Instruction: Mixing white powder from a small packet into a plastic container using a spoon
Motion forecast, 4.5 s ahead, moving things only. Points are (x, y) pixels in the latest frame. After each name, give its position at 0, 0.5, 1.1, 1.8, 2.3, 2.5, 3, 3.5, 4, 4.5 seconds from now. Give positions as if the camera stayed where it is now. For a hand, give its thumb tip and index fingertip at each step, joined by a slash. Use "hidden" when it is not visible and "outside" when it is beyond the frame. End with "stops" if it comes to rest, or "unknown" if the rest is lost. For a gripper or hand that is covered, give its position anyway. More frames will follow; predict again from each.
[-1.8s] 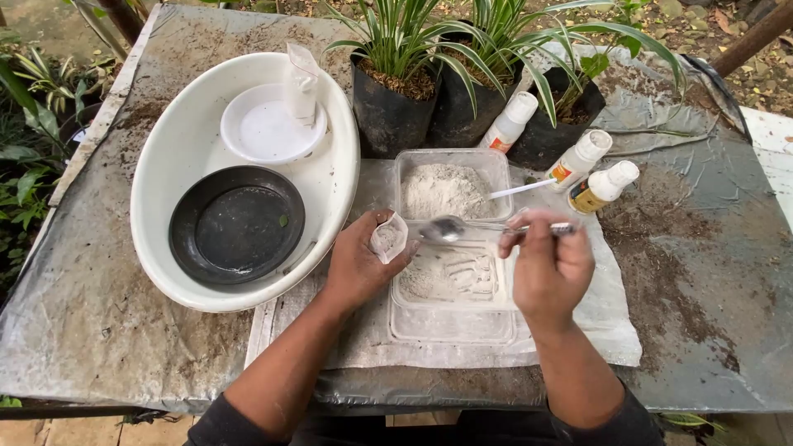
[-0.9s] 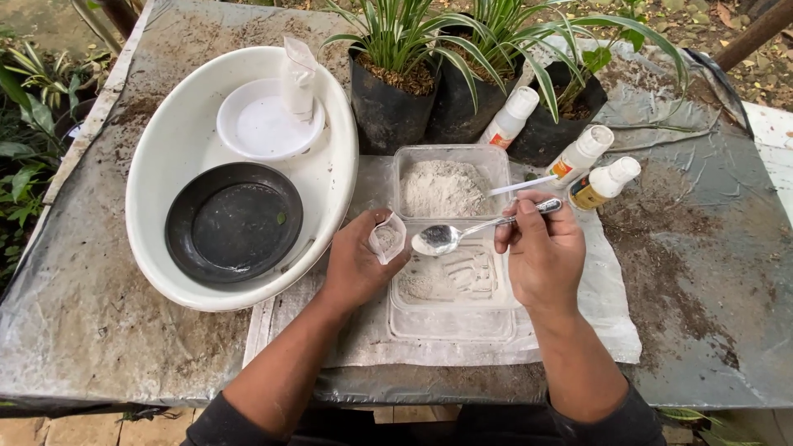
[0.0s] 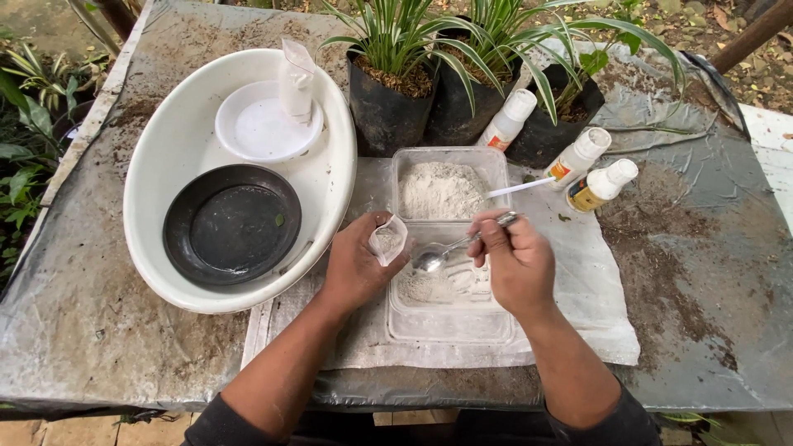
metal spoon: (465, 242) (466, 241) (448, 235) (480, 218) (481, 218) (481, 219) (482, 222) (483, 230) (472, 225) (451, 241)
small clear packet of powder: (388, 240) (388, 239) (389, 241) (371, 237) (364, 222) (372, 233) (381, 243) (380, 244) stops
left hand: (412, 246)/(398, 218) (413, 243)/(397, 218) (409, 247)/(399, 216) (373, 262)/(371, 252) (366, 242)/(362, 241) (371, 251)/(369, 250) (385, 261)/(381, 256) (412, 266)/(380, 214) (411, 255)/(402, 223) (409, 250)/(398, 226)
right hand: (488, 221)/(476, 225) (490, 216)/(479, 220) (497, 244)/(484, 242) (519, 221)/(502, 218) (519, 217)/(502, 216) (517, 218)/(501, 217) (516, 217)/(499, 216) (510, 215)/(495, 215) (498, 214)/(481, 217) (470, 228)/(456, 234)

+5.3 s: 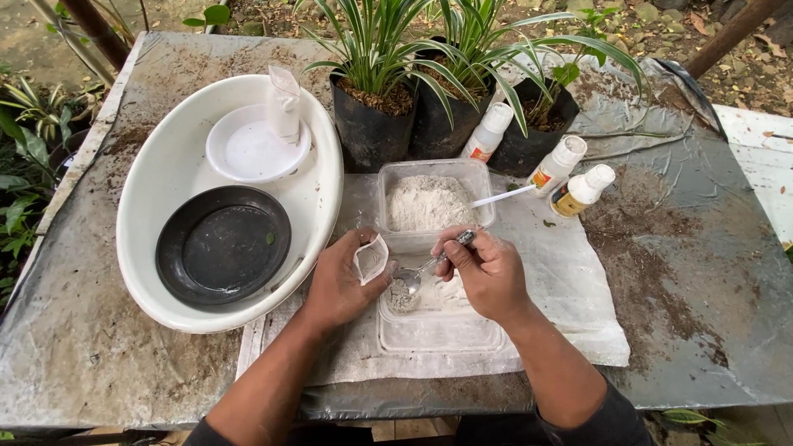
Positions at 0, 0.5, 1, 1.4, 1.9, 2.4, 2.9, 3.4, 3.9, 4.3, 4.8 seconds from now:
metal spoon: (432, 261) (466, 244) (476, 237) (472, 240) (402, 268) (451, 253) (465, 244) (417, 259) (444, 257) (459, 244) (421, 256)
right hand: (447, 241)/(434, 246) (491, 222)/(484, 219) (522, 213)/(515, 207) (519, 219)/(510, 213) (419, 293)/(415, 295) (465, 227)/(456, 241) (491, 215)/(483, 217) (441, 268)/(436, 271) (461, 232)/(452, 245) (487, 216)/(478, 216) (444, 267)/(437, 271)

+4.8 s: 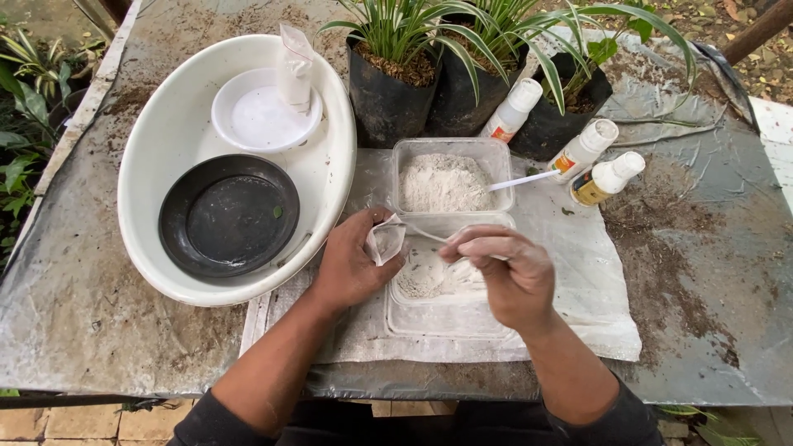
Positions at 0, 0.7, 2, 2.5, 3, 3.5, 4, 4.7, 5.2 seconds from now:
metal spoon: (440, 239) (447, 247) (450, 244) (481, 225) (447, 234) (457, 237) (479, 229) (473, 219) (443, 252)
right hand: (465, 253)/(456, 256) (466, 226)/(456, 232) (470, 223)/(463, 228) (518, 197)/(511, 197) (481, 245)/(471, 249) (480, 220)/(468, 227) (519, 200)/(507, 200) (511, 205)/(493, 208) (463, 228)/(451, 238)

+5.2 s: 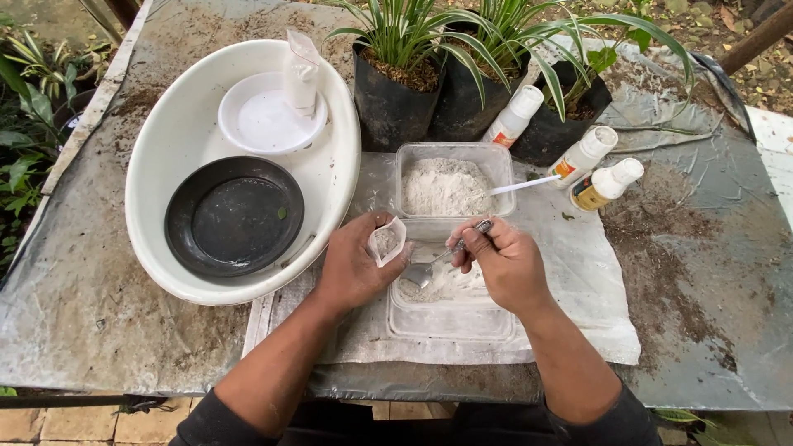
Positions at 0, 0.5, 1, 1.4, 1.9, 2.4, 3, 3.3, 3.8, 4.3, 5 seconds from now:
metal spoon: (446, 254) (471, 225) (455, 237) (447, 236) (447, 258) (495, 222) (443, 243) (478, 234) (464, 237) (482, 235) (434, 251)
right hand: (465, 230)/(454, 240) (521, 210)/(504, 209) (501, 247)/(481, 245) (465, 230)/(455, 234) (467, 235)/(455, 247) (543, 200)/(534, 197) (472, 259)/(462, 260) (529, 232)/(508, 232) (495, 213)/(479, 223) (517, 205)/(505, 208) (456, 265)/(449, 266)

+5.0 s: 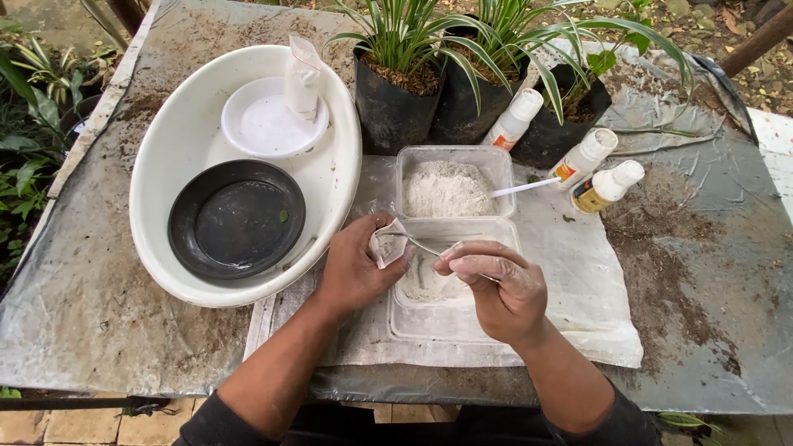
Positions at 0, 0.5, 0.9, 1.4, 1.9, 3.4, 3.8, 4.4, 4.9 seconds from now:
metal spoon: (434, 253) (449, 240) (448, 245) (460, 255) (467, 226) (488, 252) (488, 250) (517, 242) (500, 248)
clear plastic container with a thin layer of powder: (455, 265) (455, 265) (455, 265) (455, 265) (455, 265) (454, 265) (456, 267) (487, 262) (471, 268)
left hand: (410, 253)/(396, 223) (415, 249)/(400, 222) (414, 250)/(400, 223) (412, 248)/(398, 222) (412, 254)/(400, 220) (403, 270)/(394, 231) (400, 271)/(391, 231) (398, 262)/(382, 236) (404, 267)/(389, 236)
right hand: (456, 267)/(449, 268) (468, 230)/(457, 233) (471, 232)/(460, 238) (487, 222)/(476, 228) (516, 213)/(503, 212) (517, 243)/(516, 243) (525, 242)/(519, 245) (552, 244)/(546, 245) (526, 244)/(521, 247)

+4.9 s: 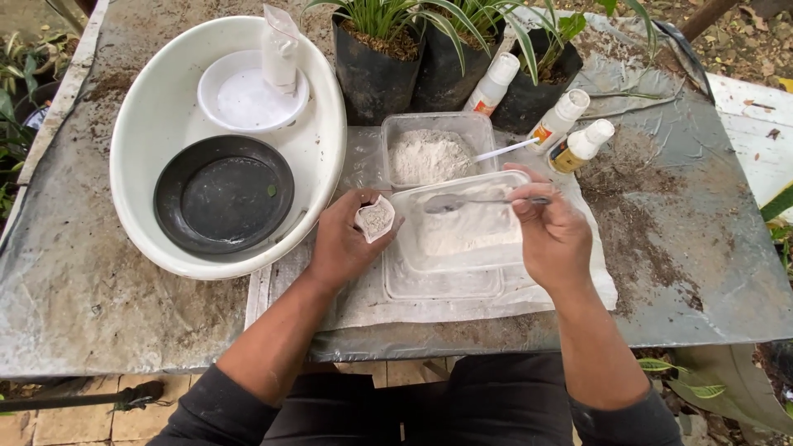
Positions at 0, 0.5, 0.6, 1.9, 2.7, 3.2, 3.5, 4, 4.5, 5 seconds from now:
metal spoon: (487, 202) (488, 216) (489, 219) (531, 232) hidden hidden (536, 233) (534, 245) hidden hidden
right hand: (511, 196)/(506, 200) (508, 228)/(503, 230) (507, 231)/(503, 235) (544, 234)/(541, 229) (526, 228)/(523, 224) (513, 228)/(509, 230) (552, 236)/(549, 232) (550, 247)/(544, 242) (533, 235)/(530, 229) (527, 234)/(524, 227)

